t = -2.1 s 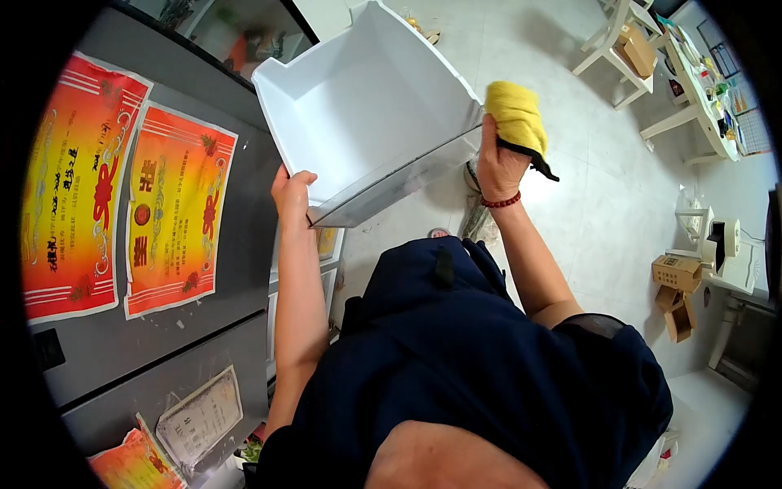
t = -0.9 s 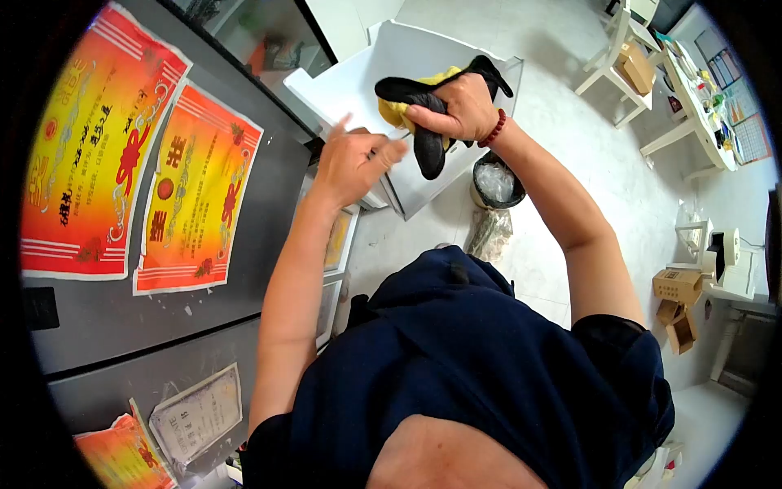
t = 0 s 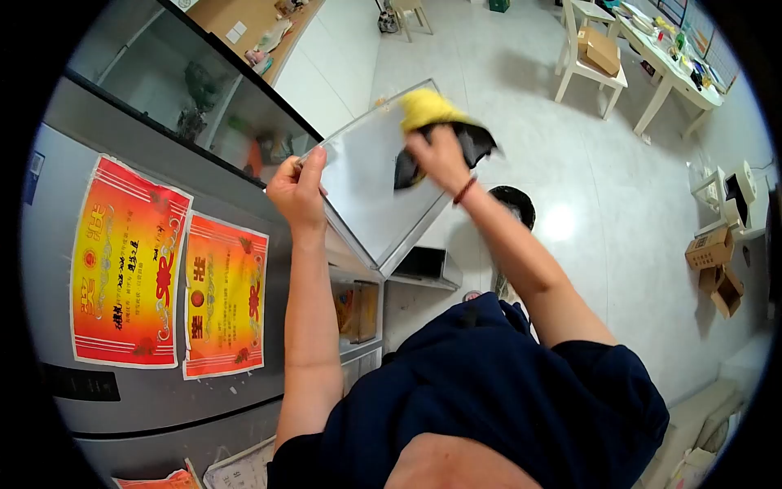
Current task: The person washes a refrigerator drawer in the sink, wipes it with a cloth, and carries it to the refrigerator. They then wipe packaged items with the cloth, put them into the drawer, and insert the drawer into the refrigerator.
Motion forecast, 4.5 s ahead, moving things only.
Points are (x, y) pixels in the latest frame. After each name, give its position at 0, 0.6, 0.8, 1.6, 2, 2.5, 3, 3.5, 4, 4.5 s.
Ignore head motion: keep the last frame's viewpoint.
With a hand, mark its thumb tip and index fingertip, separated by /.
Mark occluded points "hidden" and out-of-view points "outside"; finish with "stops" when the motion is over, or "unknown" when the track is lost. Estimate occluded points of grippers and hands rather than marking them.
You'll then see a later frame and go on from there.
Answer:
white refrigerator drawer with clear front: (373, 183) (368, 149) (382, 128) (356, 120) (352, 119) (397, 176) (421, 191) (428, 211) (405, 175) (400, 208)
yellow and dark gray cloth: (437, 128) (412, 152) (388, 157) (478, 102) (420, 180) (503, 132) (493, 107) (449, 131) (481, 221) (436, 230)
left hand: (313, 148)/(316, 172) (279, 130)/(289, 163) (260, 132)/(272, 162) (227, 144)/(248, 173) (234, 137)/(251, 159) (352, 106)/(345, 86) (362, 97)/(374, 101) (356, 112)/(367, 114) (325, 113)/(341, 113) (337, 142)/(351, 141)
right hand: (402, 145)/(402, 126) (380, 198)/(372, 166) (364, 189)/(356, 154) (442, 95)/(438, 102) (387, 252)/(386, 212) (478, 111)/(483, 107) (443, 126)/(446, 108) (396, 165)/(395, 139) (459, 246)/(450, 220) (421, 280)/(402, 252)

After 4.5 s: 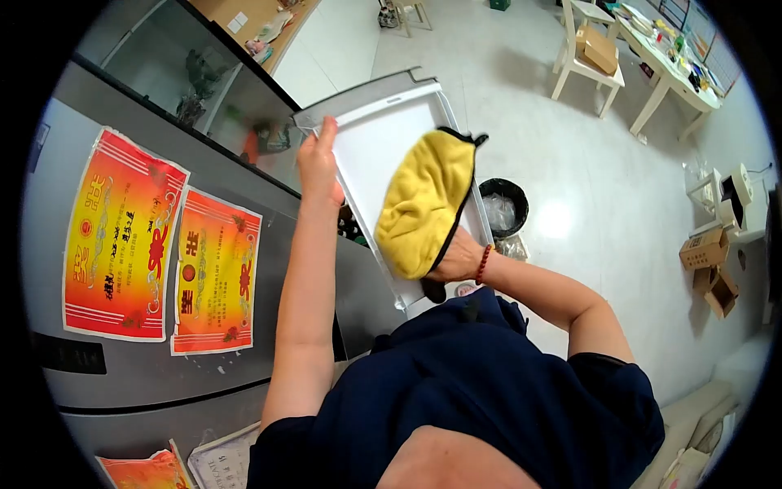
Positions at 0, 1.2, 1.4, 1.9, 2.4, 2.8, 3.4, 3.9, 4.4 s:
white refrigerator drawer with clear front: (391, 183) (406, 220) (392, 226) (448, 253) (480, 224) (506, 225) (516, 262) (544, 283) (530, 294)
yellow and dark gray cloth: (425, 205) (468, 140) (435, 154) (524, 216) (570, 262) (569, 292) (608, 254) (493, 267) (544, 238)
left hand: (331, 118)/(345, 119) (382, 158)/(384, 144) (421, 193)/(430, 173) (504, 289)/(518, 280) (537, 305)/(541, 295) (513, 291)/(495, 274) (485, 318)/(471, 294) (493, 349)/(485, 322) (482, 352)/(475, 324)
right hand: (410, 255)/(391, 226) (448, 145)/(440, 134) (415, 173)/(409, 157) (504, 215)/(516, 214) (562, 255)/(563, 254) (567, 284)/(565, 282) (606, 264)/(596, 254) (485, 296)/(481, 287) (565, 259)/(563, 255)

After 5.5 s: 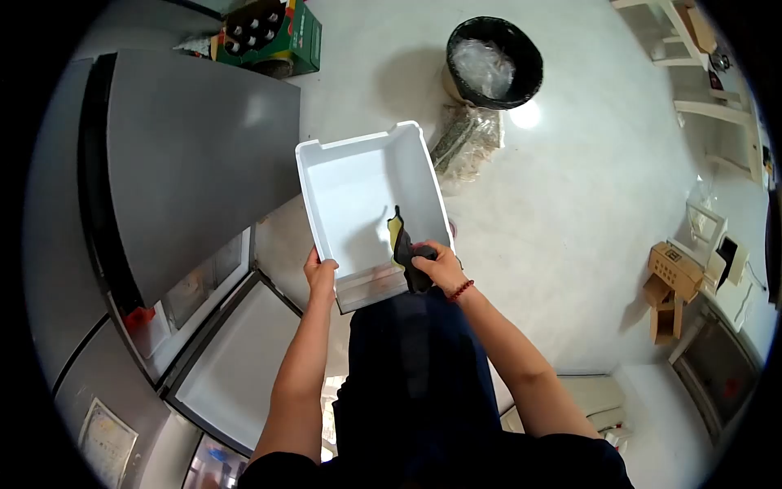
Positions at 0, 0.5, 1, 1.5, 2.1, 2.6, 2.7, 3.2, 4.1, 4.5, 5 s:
white refrigerator drawer with clear front: (370, 214) (367, 169) (368, 168) (370, 158) stops
yellow and dark gray cloth: (409, 254) (401, 198) (394, 188) (396, 193) (396, 199) (395, 202) (395, 200) (396, 198) (342, 194) (353, 185) (379, 185)
thin knotted plastic bag of food: (458, 171) (458, 171) (458, 171) (458, 171) (449, 157) (440, 174) (442, 175) (448, 187) (367, 163) (367, 156) (367, 156)
narrow packet of dark green herbs: (453, 141) (453, 141) (453, 141) (453, 141) (453, 141) (453, 141) (453, 141) (453, 141) (453, 141) (453, 141) (426, 132)
left hand: (334, 263)/(327, 239) (338, 210)/(333, 196) (337, 195)/(331, 188) (378, 196)/(389, 189) (382, 201)/(392, 196) (381, 202)/(390, 198) (381, 203)/(391, 198) (383, 200)/(392, 195) (326, 197)/(331, 190) (344, 186)/(342, 185) (372, 182)/(371, 180)
right hand: (415, 258)/(413, 250) (404, 199)/(402, 196) (394, 191)/(395, 187) (439, 162)/(449, 150) (476, 171)/(473, 170) (458, 207)/(455, 200) (460, 203)/(457, 195) (459, 201)/(460, 194) (382, 197)/(377, 187) (425, 156)/(427, 160) (419, 149)/(433, 150)

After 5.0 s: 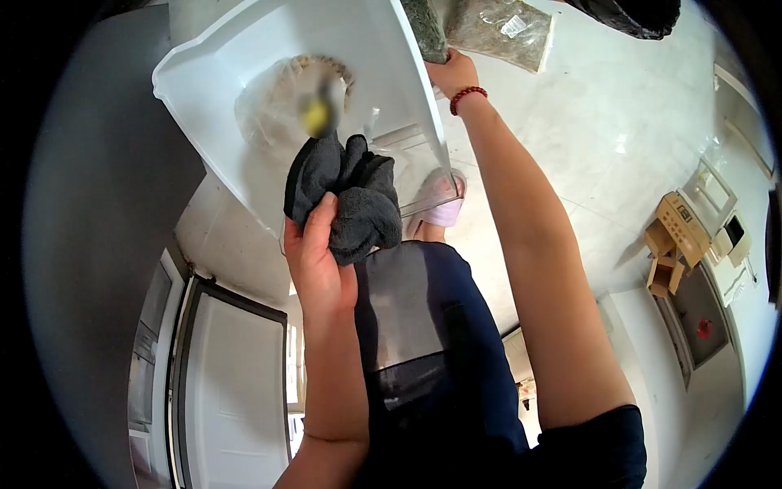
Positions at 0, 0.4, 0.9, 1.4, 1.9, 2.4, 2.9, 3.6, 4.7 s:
yellow and dark gray cloth: (342, 196) (304, 183) (318, 183) (330, 176) (380, 193) (393, 256) (397, 252) (394, 244) (368, 231)
narrow packet of dark green herbs: (424, 29) (437, 72) (338, 78) stops
flat zip bag of brown dried food: (501, 32) (501, 32) (501, 32) (536, 31) (553, 191) (491, 245) (500, 236) (499, 231) (564, 260)
left hand: (324, 196)/(319, 177) (278, 201)/(272, 187) (291, 197)/(287, 182) (302, 191)/(296, 173) (363, 205)/(351, 176) (430, 262)/(418, 229) (428, 253)/(417, 225) (425, 238)/(414, 215) (340, 207)/(359, 192)
right hand: (413, 64)/(437, 62) (455, 166)/(475, 115) (488, 47)/(476, 58) (504, 27)/(495, 31) (529, 226)/(518, 190) (492, 293)/(486, 240) (499, 274)/(501, 218) (507, 236)/(499, 205) (546, 283)/(560, 240)

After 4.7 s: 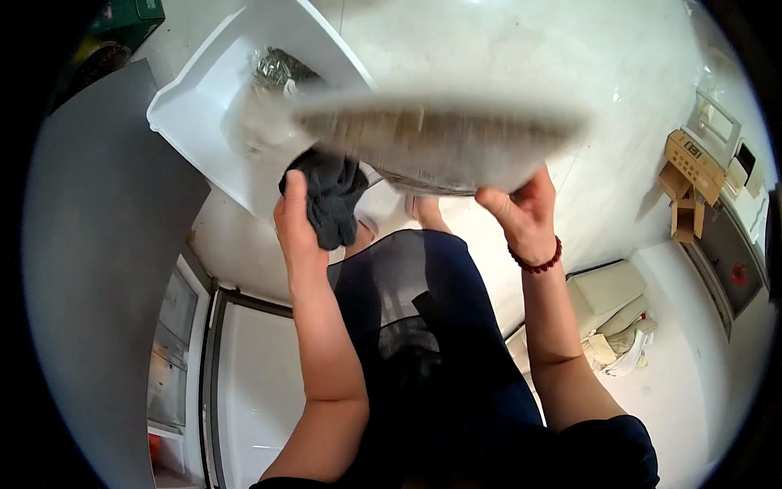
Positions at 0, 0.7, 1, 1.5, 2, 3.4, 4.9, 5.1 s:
yellow and dark gray cloth: (326, 192) (333, 205) (339, 202) (345, 432) hidden hidden hidden hidden
flat zip bag of brown dried food: (434, 141) (415, 181) (411, 169) (499, 335) hidden hidden hidden hidden
left hand: (294, 174)/(316, 163) (360, 219)/(362, 170) (367, 212)/(365, 167) (419, 457)/(409, 354) unknown
right hand: (479, 194)/(485, 151) (504, 189)/(488, 160) (485, 202)/(472, 170) (587, 393)/(583, 290) unknown

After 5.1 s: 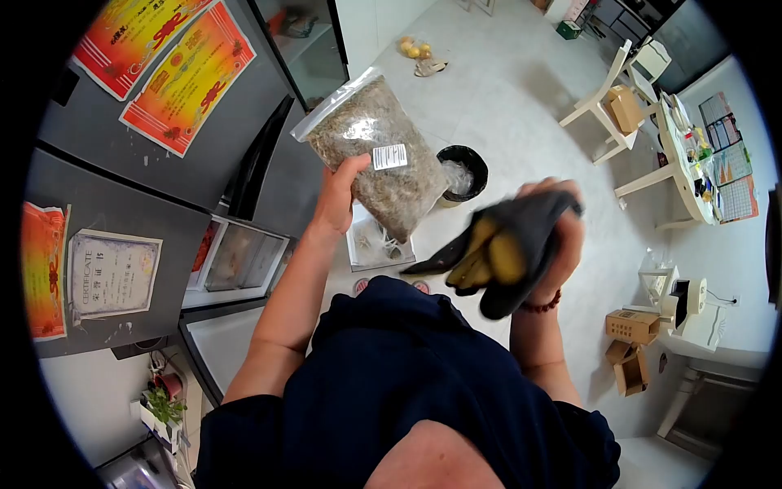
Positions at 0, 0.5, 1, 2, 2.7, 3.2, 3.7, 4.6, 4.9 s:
yellow and dark gray cloth: (507, 251) (387, 220) (444, 151) (476, 164) (396, 148) (435, 94) (417, 179) (377, 222) (385, 235)
flat zip bag of brown dried food: (375, 153) (389, 144) (429, 198) (428, 79) (404, 94) (378, 140) (371, 180) (338, 234) (360, 240)
left hand: (364, 156)/(374, 145) (372, 171)/(383, 155) (389, 156)/(400, 138) (381, 73)/(398, 69) (340, 92)/(412, 86) (316, 106)/(369, 81) (337, 152)/(367, 150) (337, 228)/(338, 229) (359, 237)/(359, 237)
right hand: (561, 213)/(542, 200) (387, 175)/(374, 138) (397, 161)/(386, 116) (477, 164)/(479, 139) (372, 203)/(362, 143) (449, 80)/(432, 78) (408, 174)/(407, 168) (376, 216)/(378, 217) (389, 225)/(389, 228)

